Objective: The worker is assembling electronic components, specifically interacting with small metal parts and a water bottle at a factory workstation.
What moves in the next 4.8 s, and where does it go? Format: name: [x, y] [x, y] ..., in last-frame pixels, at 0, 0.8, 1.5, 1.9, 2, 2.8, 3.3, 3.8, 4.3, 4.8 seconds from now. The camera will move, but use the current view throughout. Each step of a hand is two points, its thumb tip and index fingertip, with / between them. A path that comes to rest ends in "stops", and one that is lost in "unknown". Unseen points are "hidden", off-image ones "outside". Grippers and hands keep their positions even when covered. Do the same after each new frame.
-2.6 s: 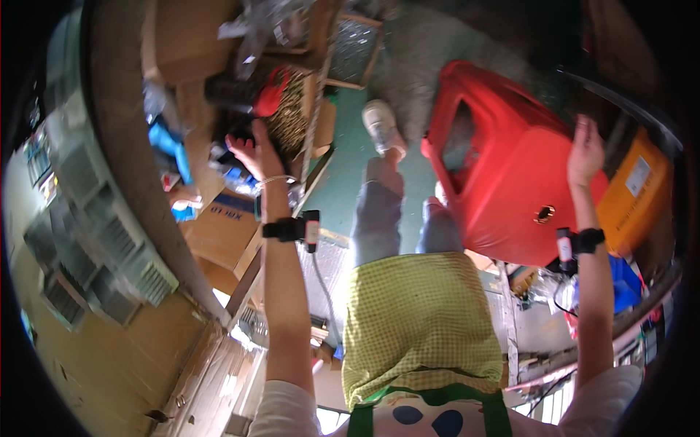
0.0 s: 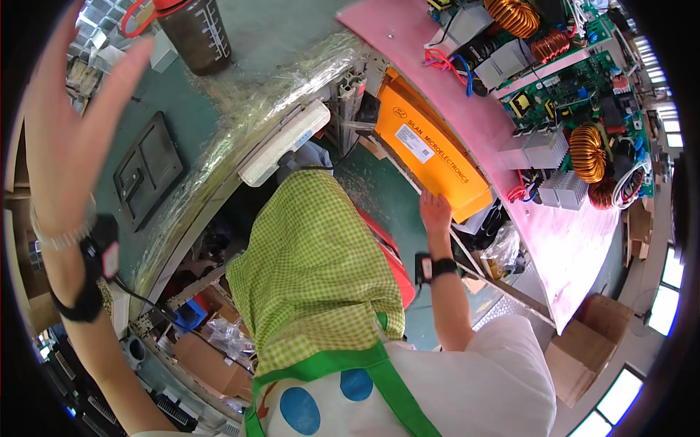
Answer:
orange-lidded cardboard box: [433, 147] [424, 142] [417, 152] [420, 150] [418, 149] [427, 150] [430, 150] stops
pink tissue packet: hidden hidden [399, 114] [407, 107] [408, 107] [411, 103] [405, 122] [397, 116] [402, 89] [393, 97]
left hand: [121, 59]/outside [407, 183]/[415, 159] [382, 188]/[394, 158] [390, 189]/[401, 155] [389, 190]/[400, 156] [393, 189]/[402, 154] stops
right hand: [444, 195]/[440, 186] [461, 137]/[465, 135] [411, 129]/[411, 111] [410, 122]/[421, 98] [416, 116]/[432, 107] [410, 113]/[411, 109] [428, 127]/[428, 118] [403, 136]/[413, 125] [418, 100]/[410, 91] [408, 119]/[410, 105]

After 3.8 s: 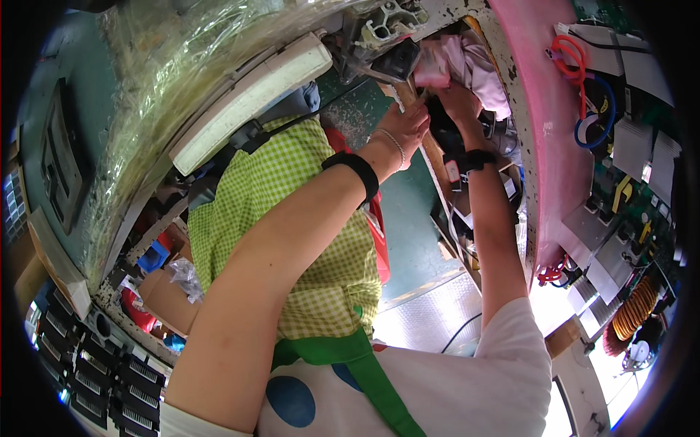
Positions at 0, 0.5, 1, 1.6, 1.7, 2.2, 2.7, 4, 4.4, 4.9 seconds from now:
pink tissue packet: [433, 66] [454, 39] [444, 47] stops
black smartphone: [444, 126] [444, 126] [444, 126] [444, 126] [444, 126] [453, 122] [498, 122] hidden hidden hidden
small red and metal clippers: hidden hidden hidden hidden hidden hidden hidden hidden [448, 126] [395, 191]
left hand: [402, 151]/[426, 115] [410, 153]/[433, 118] [407, 151]/[428, 117] [408, 151]/[429, 118] [411, 152]/[432, 118] [410, 151]/[431, 117] [410, 150]/[432, 118] [405, 150]/[428, 118] [434, 146]/[443, 112] [401, 199]/[392, 192]
right hand: [433, 90]/[448, 80] [464, 55]/[459, 41] [444, 71]/[451, 56] [436, 77]/[429, 69] [440, 78]/[428, 68] [460, 120]/[462, 100] [499, 133]/[507, 126] [452, 111]/[457, 104] [458, 124]/[453, 124] [445, 125]/[449, 113]

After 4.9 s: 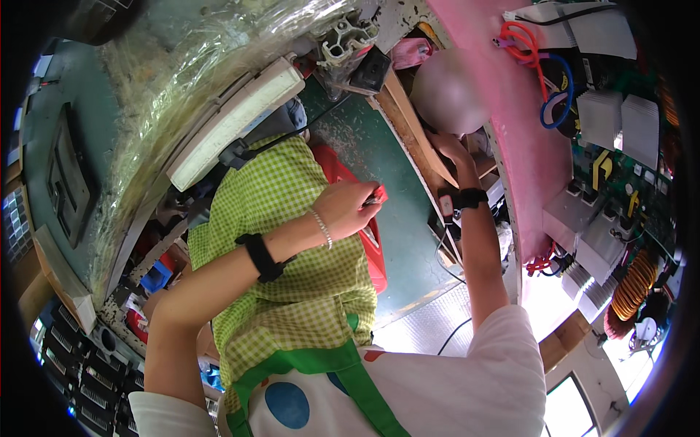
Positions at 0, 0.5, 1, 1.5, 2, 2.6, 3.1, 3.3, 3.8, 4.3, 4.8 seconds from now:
black smartphone: hidden [465, 151] [458, 149] [442, 126] [439, 122] [450, 118] [438, 118] [431, 124] stops
small red and metal clippers: [375, 198] [337, 207] [337, 207] [336, 203] [334, 206] [333, 203] [333, 204] [331, 202] [337, 200] [338, 196] [332, 197]
left hand: [382, 204]/[372, 199] [347, 216]/[341, 212] [345, 213]/[337, 207] [344, 212]/[336, 202] [341, 212]/[337, 206] [342, 211]/[337, 200] [341, 209]/[336, 202] [339, 208]/[336, 201] stops
right hand: [425, 130]/[428, 118] [462, 133]/[457, 133] [472, 121]/[466, 120] [457, 117]/[445, 120] [458, 117]/[442, 118] [475, 117]/[456, 114] [462, 118]/[448, 117] [475, 121]/[475, 106] unknown

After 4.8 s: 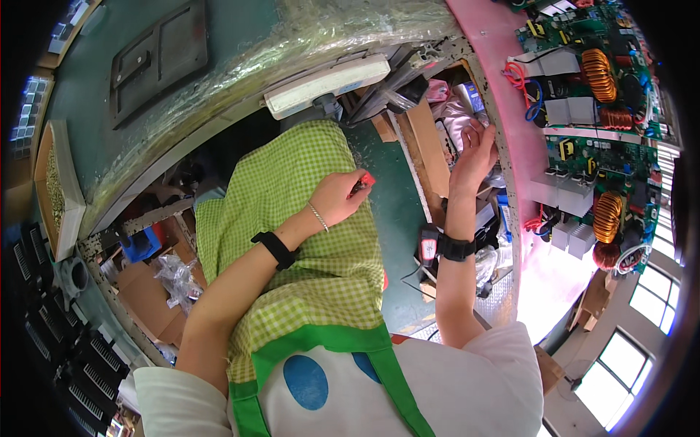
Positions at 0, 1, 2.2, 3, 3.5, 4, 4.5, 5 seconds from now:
small red and metal clippers: [363, 184] [358, 179] [344, 160] [282, 222] [260, 234] [235, 230] [247, 219] [252, 231]
left hand: [368, 191]/[366, 183] [366, 186]/[362, 182] [347, 171]/[359, 158] [273, 216]/[276, 211] [259, 212]/[270, 211] [224, 209]/[241, 205] [247, 203]/[265, 207] [255, 216]/[258, 213]
right hand: [492, 128]/[486, 121] [469, 141]/[469, 134] [406, 148]/[399, 142] [286, 222]/[303, 216] [257, 228]/[265, 225] [245, 219]/[242, 214] [254, 234]/[259, 219] [265, 221]/[272, 213]

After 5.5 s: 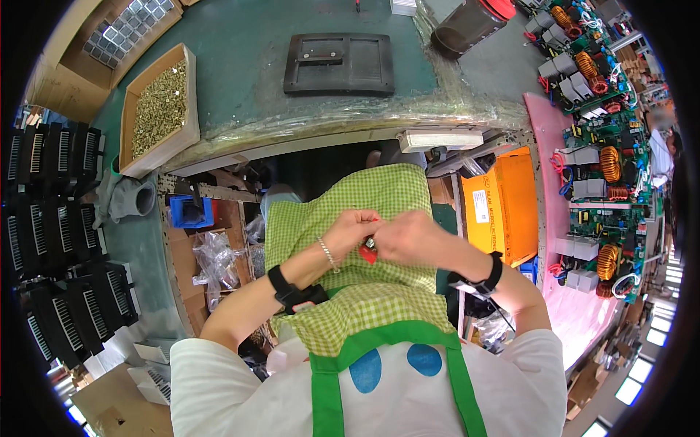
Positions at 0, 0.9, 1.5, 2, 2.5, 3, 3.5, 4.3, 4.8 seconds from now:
dark water bottle with red lid: [472, 24] [472, 24] [472, 24] [472, 24] [472, 24] [473, 19] outside outside outside
small red and metal clippers: [369, 247] [333, 237] [291, 237] [262, 237] [420, 222] [511, 210] [517, 208] stops
left hand: [383, 220]/[383, 229] [340, 211]/[346, 214] [202, 285]/[207, 283] [249, 229]/[253, 228] [380, 185]/[387, 179] [474, 62]/[454, 12] outside unknown
right hand: [382, 248]/[390, 246] [346, 202]/[348, 202] [406, 193]/[404, 193] [347, 232]/[345, 219] [468, 190]/[469, 187] [505, 207]/[519, 207] [475, 210]/[496, 193] [483, 61]/[492, 12] [474, 43]/outside

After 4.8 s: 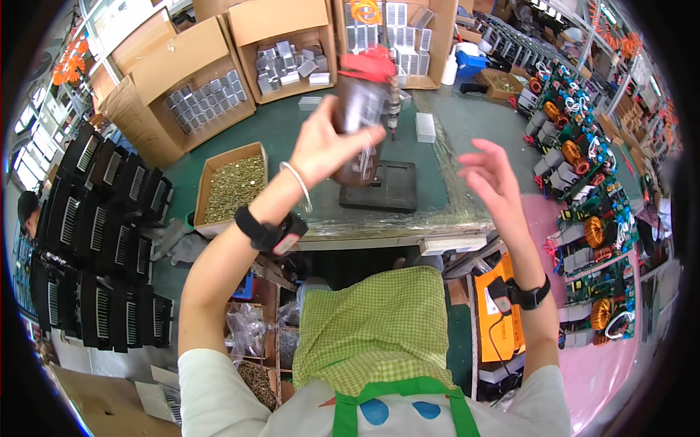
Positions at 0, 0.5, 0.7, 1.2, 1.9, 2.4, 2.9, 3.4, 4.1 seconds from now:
dark water bottle with red lid: [361, 115] [463, 121] [462, 108] [463, 103] [473, 90] [417, 96] [404, 88] [436, 50] [382, 193]
left hand: [377, 126]/[354, 107] [376, 188]/[346, 141] [365, 196]/[352, 166] [370, 200]/[371, 180] [370, 223]/[370, 199] [385, 175]/[383, 147] [347, 118]/[427, 134] [341, 134]/[388, 136] [395, 235]/[363, 182]
right hand: [464, 177]/[472, 142] [462, 114]/[470, 93] [468, 91]/[463, 83] [490, 72]/[466, 75] [463, 82]/[483, 61] [414, 74]/[405, 68] [436, 29]/[395, 40] [414, 39]/outside [467, 191]/[435, 114]

